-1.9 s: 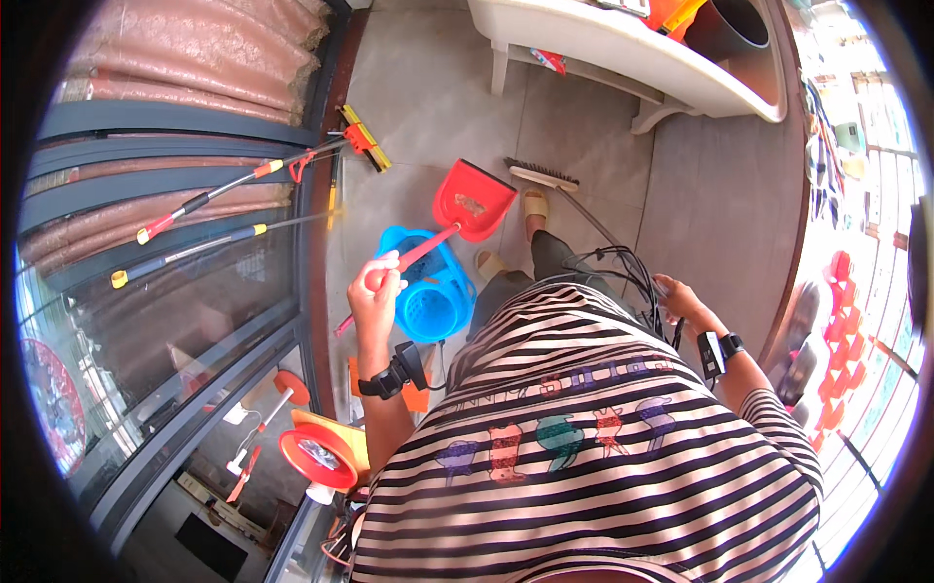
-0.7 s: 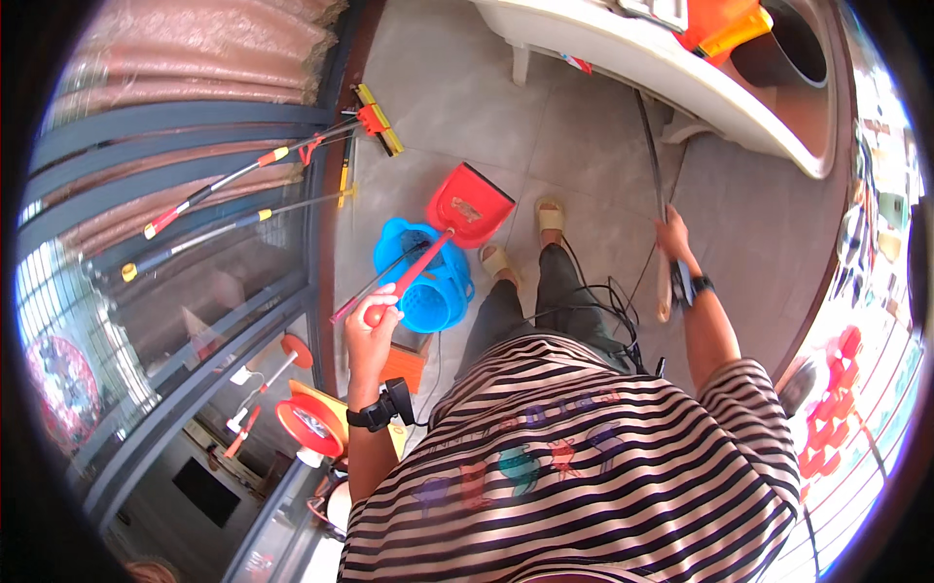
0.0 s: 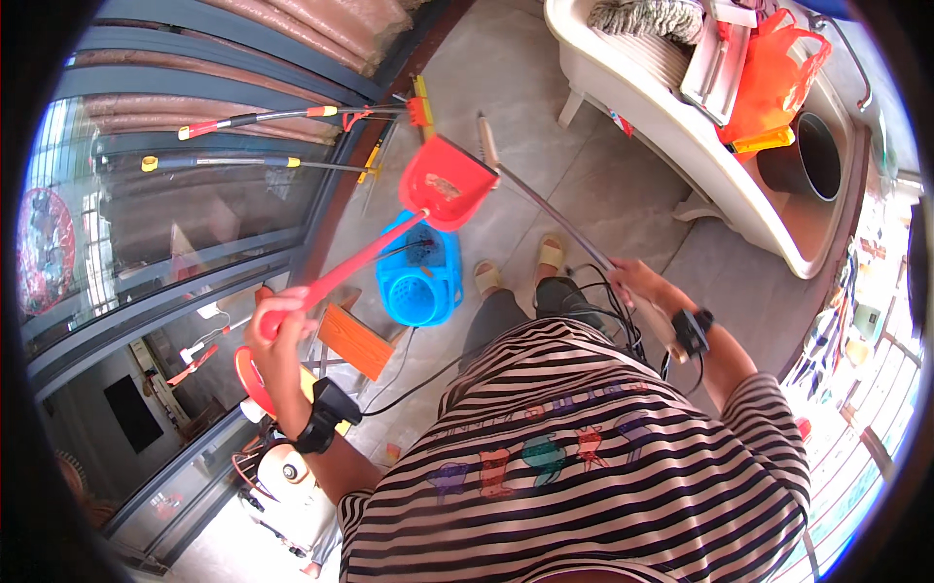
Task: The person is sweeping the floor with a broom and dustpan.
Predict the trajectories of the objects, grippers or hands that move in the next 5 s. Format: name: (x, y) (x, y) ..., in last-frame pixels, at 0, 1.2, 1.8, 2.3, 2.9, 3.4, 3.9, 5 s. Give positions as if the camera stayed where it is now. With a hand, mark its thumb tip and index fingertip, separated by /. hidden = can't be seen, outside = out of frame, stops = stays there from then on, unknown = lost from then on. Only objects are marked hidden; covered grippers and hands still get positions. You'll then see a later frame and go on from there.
red long-handled dustpan: (442, 189) (486, 216) (470, 199) (451, 191) (447, 189) (446, 188) (450, 189) (437, 193)
broom with metal handle and beige head: (552, 214) (689, 263) (603, 232) (526, 167) (591, 202) (585, 180) (680, 217) (663, 215)
left hand: (300, 307)/(301, 302) (415, 286)/(415, 279) (395, 255)/(395, 253) (356, 215)/(357, 215) (351, 206)/(352, 202) (351, 200)/(352, 195) (366, 201)/(366, 195) (361, 207)/(362, 200)
right hand: (609, 277)/(607, 280) (707, 292)/(706, 297) (680, 283)/(674, 284) (572, 208)/(575, 213) (625, 260)/(625, 265) (612, 239)/(612, 247) (672, 264)/(671, 263) (644, 250)/(658, 242)

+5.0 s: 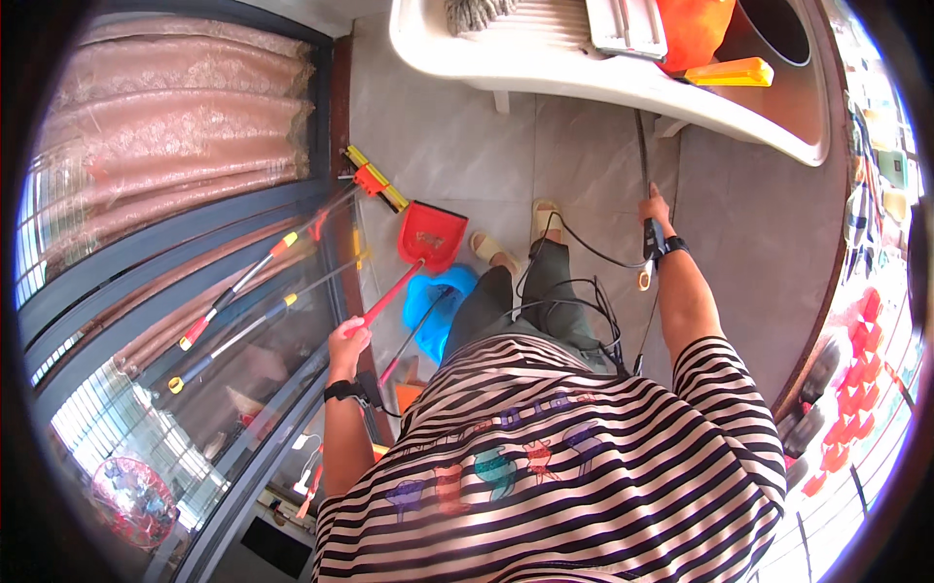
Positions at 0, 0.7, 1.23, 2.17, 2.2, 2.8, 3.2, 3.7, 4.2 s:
red long-handled dustpan: (429, 242) (425, 241) (410, 250) (417, 240) stops
broom with metal handle and beige head: (644, 157) (556, 237) (453, 206) (340, 125) (334, 124) (336, 83) (364, 54) (295, 40) (408, 64)
left hand: (365, 327)/(362, 319) (359, 330)/(358, 322) (348, 344)/(348, 341) (295, 306)/(277, 302) (291, 298)/(274, 293) (251, 204)/(252, 193) (235, 162)/(239, 151) (232, 170)/(237, 160) (243, 147)/(249, 136)
right hand: (643, 203)/(653, 186) (655, 332)/(658, 308) (550, 249)/(545, 237) (394, 134)/(401, 133) (386, 134)/(393, 132) (367, 92)/(374, 93) (381, 86)/(387, 88) (314, 50)/(317, 54) (414, 104)/(415, 111)

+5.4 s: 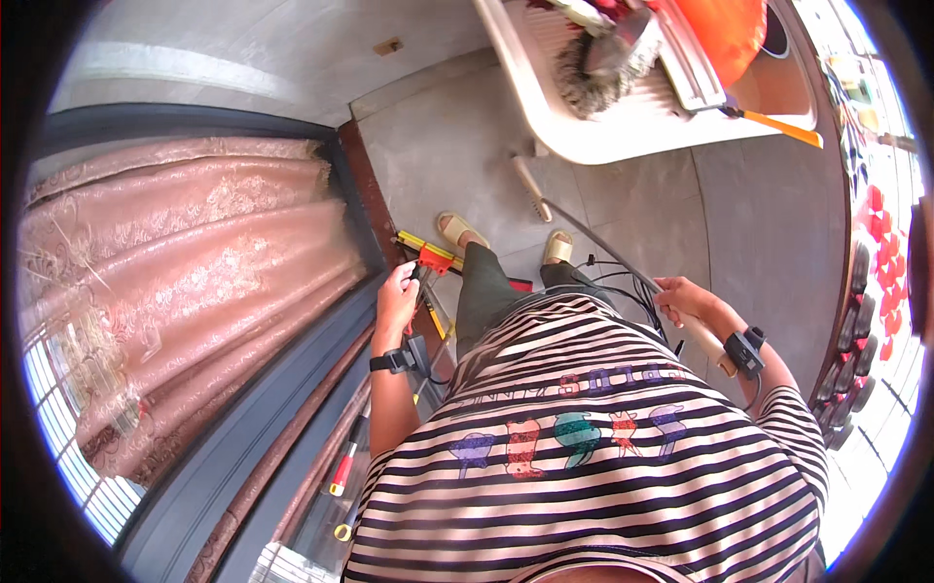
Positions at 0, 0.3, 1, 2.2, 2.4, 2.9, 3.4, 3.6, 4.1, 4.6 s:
broom with metal handle and beige head: (601, 243) (627, 259) (685, 232) (679, 282) (665, 334) (690, 202) (669, 323) (664, 332) (686, 208) (640, 320)
left hand: (415, 281)/(412, 264) (463, 295)/(458, 277) (486, 266)/(485, 247) (520, 255)/(524, 239) (533, 250)/(538, 235) (498, 268)/(501, 251) (520, 262)/(524, 248) (524, 262)/(527, 248) (511, 273)/(513, 257) (509, 256)/(512, 244)
right hand: (655, 298)/(648, 289) (676, 288)/(670, 284) (702, 295)/(699, 279) (663, 367)/(673, 351) (652, 417)/(660, 404) (686, 244)/(683, 236) (657, 409)/(667, 395) (657, 411)/(664, 399) (677, 254)/(679, 241) (631, 407)/(640, 394)

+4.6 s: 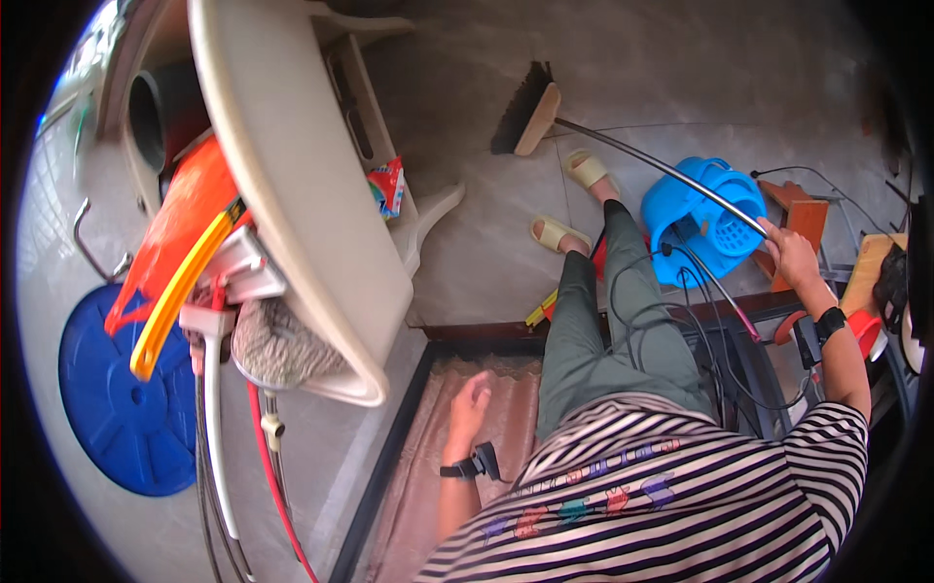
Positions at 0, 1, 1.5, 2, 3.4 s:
broom with metal handle and beige head: (657, 163) (601, 112) (487, 110) (631, 176) (492, 183)
left hand: (487, 390)/(484, 373) (497, 364)/(497, 354) (500, 370)/(498, 360) (495, 377)/(494, 363) (450, 408)/(445, 394)
right hand: (769, 243)/(761, 216) (728, 184)/(716, 158) (547, 132)/(533, 114) (747, 260)/(740, 233) (594, 224)/(588, 207)

